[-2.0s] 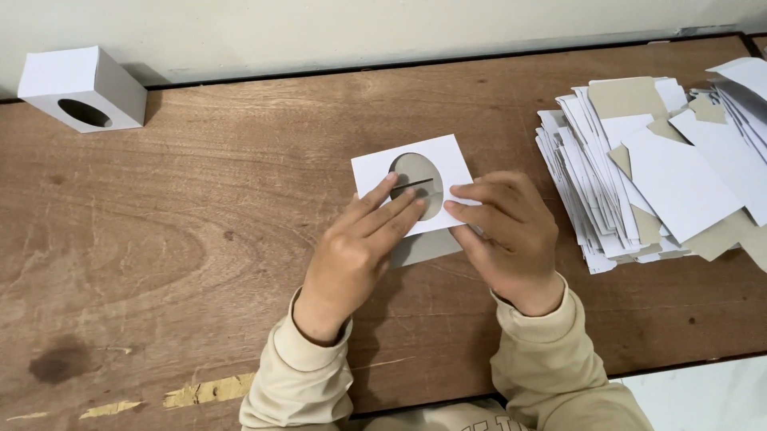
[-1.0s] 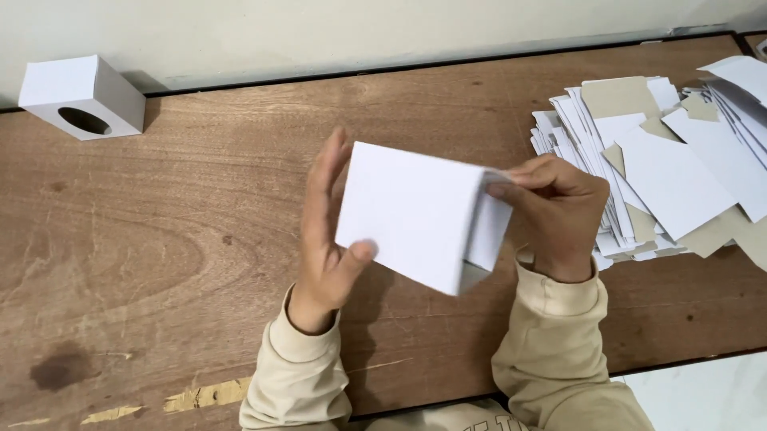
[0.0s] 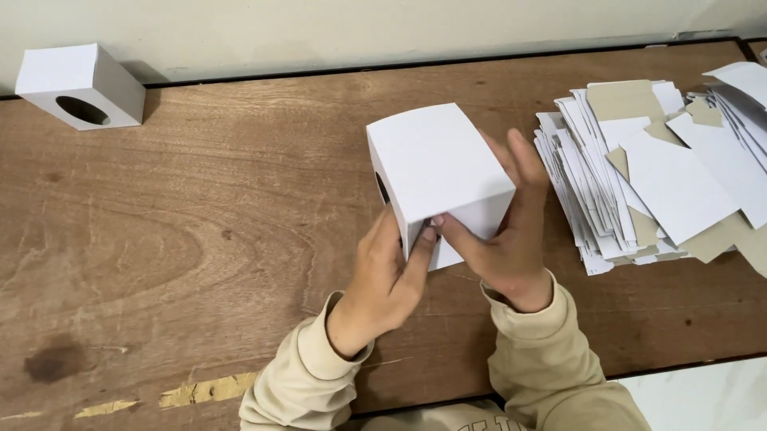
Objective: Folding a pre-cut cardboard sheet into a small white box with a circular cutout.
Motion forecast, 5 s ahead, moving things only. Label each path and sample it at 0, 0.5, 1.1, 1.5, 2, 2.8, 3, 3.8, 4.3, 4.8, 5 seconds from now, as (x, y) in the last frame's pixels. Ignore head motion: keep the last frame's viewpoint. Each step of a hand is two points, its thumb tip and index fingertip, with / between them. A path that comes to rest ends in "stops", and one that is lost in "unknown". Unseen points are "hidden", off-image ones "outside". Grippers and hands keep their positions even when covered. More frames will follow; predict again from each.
white cardboard box with round cutout: (439, 182) (442, 187) (416, 168) (433, 173) (423, 179) (392, 181) (411, 191) (416, 207) (430, 216) (426, 218) (430, 224)
left hand: (427, 231)/(435, 212) (433, 229)/(434, 225) (394, 214)/(395, 187) (396, 234)/(400, 187) (415, 223)/(401, 211) (378, 192)/(366, 192) (400, 214)/(389, 186) (407, 236)/(405, 228) (418, 218)/(412, 232) (419, 223)/(404, 236) (399, 203)/(403, 226)
right hand: (439, 211)/(513, 138) (459, 187)/(464, 176) (415, 235)/(406, 202) (433, 253)/(431, 230) (418, 264)/(427, 208) (421, 317)/(408, 289) (432, 234)/(433, 225) (466, 235)/(456, 217) (429, 233)/(458, 201) (454, 198)/(461, 188) (468, 189)/(467, 172)

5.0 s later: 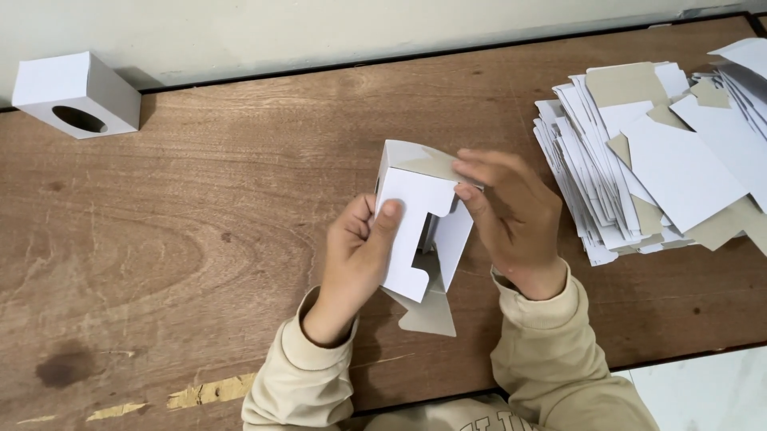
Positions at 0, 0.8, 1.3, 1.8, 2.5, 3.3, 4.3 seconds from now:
white cardboard box with round cutout: (422, 221) (407, 195) (411, 193) (401, 190) (400, 181) (399, 189) (402, 221)
left hand: (390, 201)/(396, 224) (399, 230)/(413, 195) (398, 210)/(416, 222) (367, 222)/(397, 190) (274, 208)/(388, 172) (398, 194)/(374, 186) (397, 223)/(360, 160)
right hand: (459, 185)/(457, 167) (431, 199)/(445, 155) (437, 214)/(429, 144) (485, 166)/(493, 120) (452, 192)/(450, 193) (445, 201)/(446, 201) (453, 227)/(449, 241)

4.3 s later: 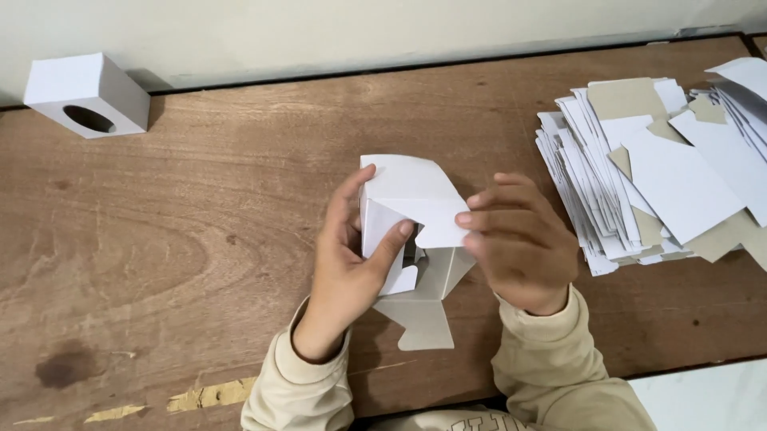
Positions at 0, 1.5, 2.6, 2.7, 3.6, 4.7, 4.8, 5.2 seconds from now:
white cardboard box with round cutout: (415, 227) (403, 221) (408, 204) (404, 205) (393, 215) (406, 206) (407, 209) (404, 224)
left hand: (410, 229)/(374, 168) (397, 236)/(365, 166) (425, 248)/(384, 171) (434, 247)/(394, 173) (414, 254)/(370, 176) (387, 234)/(332, 160) (390, 235)/(335, 162) (389, 244)/(342, 173)
right hand: (465, 235)/(461, 248) (413, 254)/(423, 241) (464, 214)/(461, 214) (455, 212)/(453, 215) (451, 210)/(453, 210) (438, 255)/(466, 256) (433, 259)/(448, 255) (408, 292)/(421, 248)

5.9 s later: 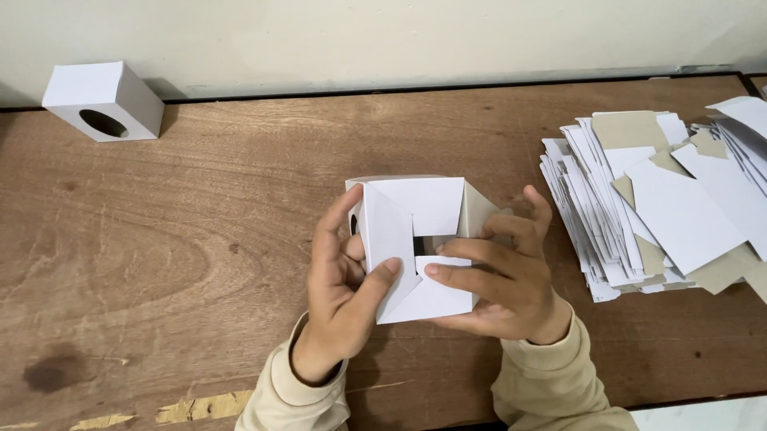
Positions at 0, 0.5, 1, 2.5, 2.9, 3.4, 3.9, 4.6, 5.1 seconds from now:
white cardboard box with round cutout: (413, 245) (420, 233) (410, 225) (394, 227) (398, 226) (378, 231) (399, 231) stops
left hand: (393, 262)/(356, 193) (422, 298)/(336, 184) (419, 296)/(323, 181) (389, 264)/(316, 166) (401, 268)/(314, 174) (369, 259)/(296, 187) (389, 261)/(344, 186) (406, 270)/(386, 201) (404, 263)/(388, 194)
right hand: (418, 320)/(433, 272) (438, 311)/(451, 289) (445, 300)/(439, 304) (446, 294)/(436, 296) (427, 300)/(423, 302) (502, 247)/(546, 192) (498, 300)/(489, 251) (450, 266)/(468, 267) (438, 263)/(460, 262)

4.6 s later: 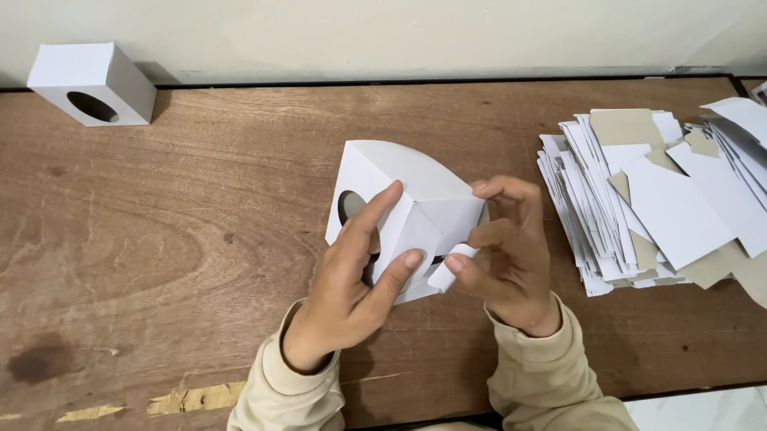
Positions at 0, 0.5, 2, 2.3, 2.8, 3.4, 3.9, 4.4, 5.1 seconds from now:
white cardboard box with round cutout: (405, 219) (406, 224) (416, 227) (430, 226) (445, 224) (372, 214) (372, 210) (409, 196) (475, 166)
left hand: (411, 259)/(392, 189) (409, 252)/(394, 182) (387, 243)/(366, 174) (402, 256)/(376, 188) (439, 268)/(415, 221) (364, 226)/(307, 174) (370, 223)/(300, 169) (425, 264)/(357, 189) (413, 278)/(396, 207)
right hand: (454, 256)/(473, 257) (442, 253)/(465, 253) (458, 249)/(472, 238) (479, 234)/(461, 244) (516, 229)/(518, 266) (430, 264)/(448, 288) (436, 258)/(461, 282) (477, 232)/(434, 187) (447, 260)/(559, 209)

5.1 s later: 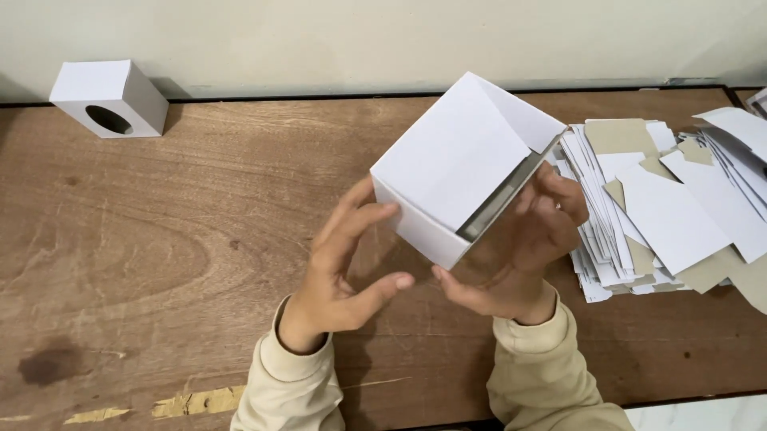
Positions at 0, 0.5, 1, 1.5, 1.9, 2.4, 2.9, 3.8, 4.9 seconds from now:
white cardboard box with round cutout: (465, 170) (442, 203) (413, 225) (413, 224) (417, 233) (399, 254) (442, 239) (425, 198) (427, 232)
left hand: (409, 277)/(392, 208) (428, 277)/(374, 235) (385, 243)/(364, 196) (379, 235)/(376, 197) (394, 246)/(380, 208) (377, 237)/(365, 183) (341, 254)/(403, 193) (399, 241)/(366, 182) (419, 242)/(393, 186)
right hand: (441, 260)/(543, 208) (418, 263)/(528, 207) (398, 299)/(458, 224) (413, 320)/(471, 204) (424, 326)/(465, 212) (422, 335)/(463, 209) (449, 304)/(492, 209) (423, 258)/(444, 252) (445, 235)/(471, 201)

